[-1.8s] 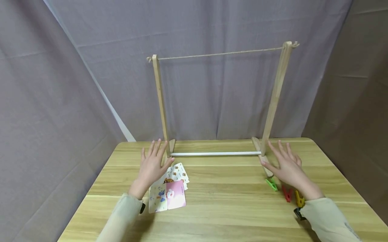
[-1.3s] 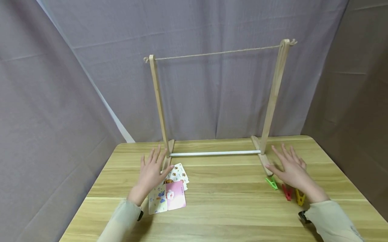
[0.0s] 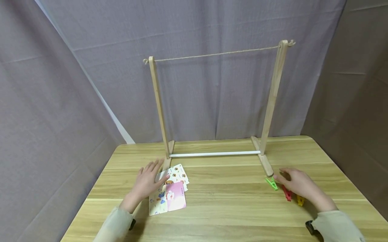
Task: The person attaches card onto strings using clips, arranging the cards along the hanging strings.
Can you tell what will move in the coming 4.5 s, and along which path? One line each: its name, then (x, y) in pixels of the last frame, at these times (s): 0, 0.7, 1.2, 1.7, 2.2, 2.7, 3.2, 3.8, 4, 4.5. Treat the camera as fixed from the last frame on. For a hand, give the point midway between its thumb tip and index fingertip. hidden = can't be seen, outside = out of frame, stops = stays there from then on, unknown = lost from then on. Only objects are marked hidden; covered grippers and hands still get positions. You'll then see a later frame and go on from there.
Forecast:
left hand: (173, 167) (174, 175) (174, 182) (174, 186) (174, 188) stops
right hand: (282, 172) (280, 176) (279, 179) (278, 181) (279, 181) (281, 182) stops

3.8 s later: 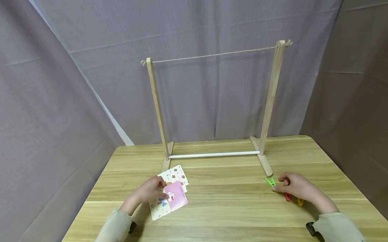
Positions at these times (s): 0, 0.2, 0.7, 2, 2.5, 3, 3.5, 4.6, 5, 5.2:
pink and yellow cartoon card: (168, 200) (168, 200) (167, 198) (166, 193) (165, 193) (165, 191) (164, 188) (165, 180) (167, 176) (167, 175)
left hand: (173, 192) (173, 192) (173, 191) (172, 185) (171, 184) (171, 182) (171, 179) (172, 173) (173, 170) (174, 169)

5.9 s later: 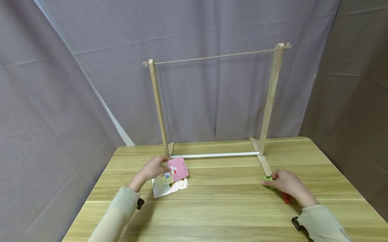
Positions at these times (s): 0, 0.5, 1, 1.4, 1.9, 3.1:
pink and yellow cartoon card: (171, 173) (173, 170) (176, 168) (179, 165) (184, 154) (197, 130)
left hand: (178, 167) (180, 165) (183, 163) (186, 160) (190, 151) (201, 129)
right hand: (273, 181) (274, 182) (277, 181) (278, 180) (278, 179) (273, 173)

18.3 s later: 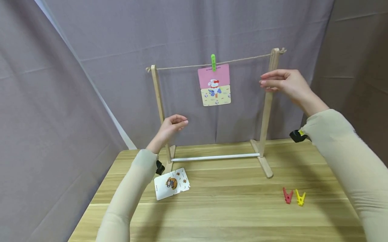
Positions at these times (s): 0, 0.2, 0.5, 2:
left hand: (194, 121) (189, 124) (189, 128) (182, 146)
right hand: (266, 82) (270, 88) (275, 97) (277, 125)

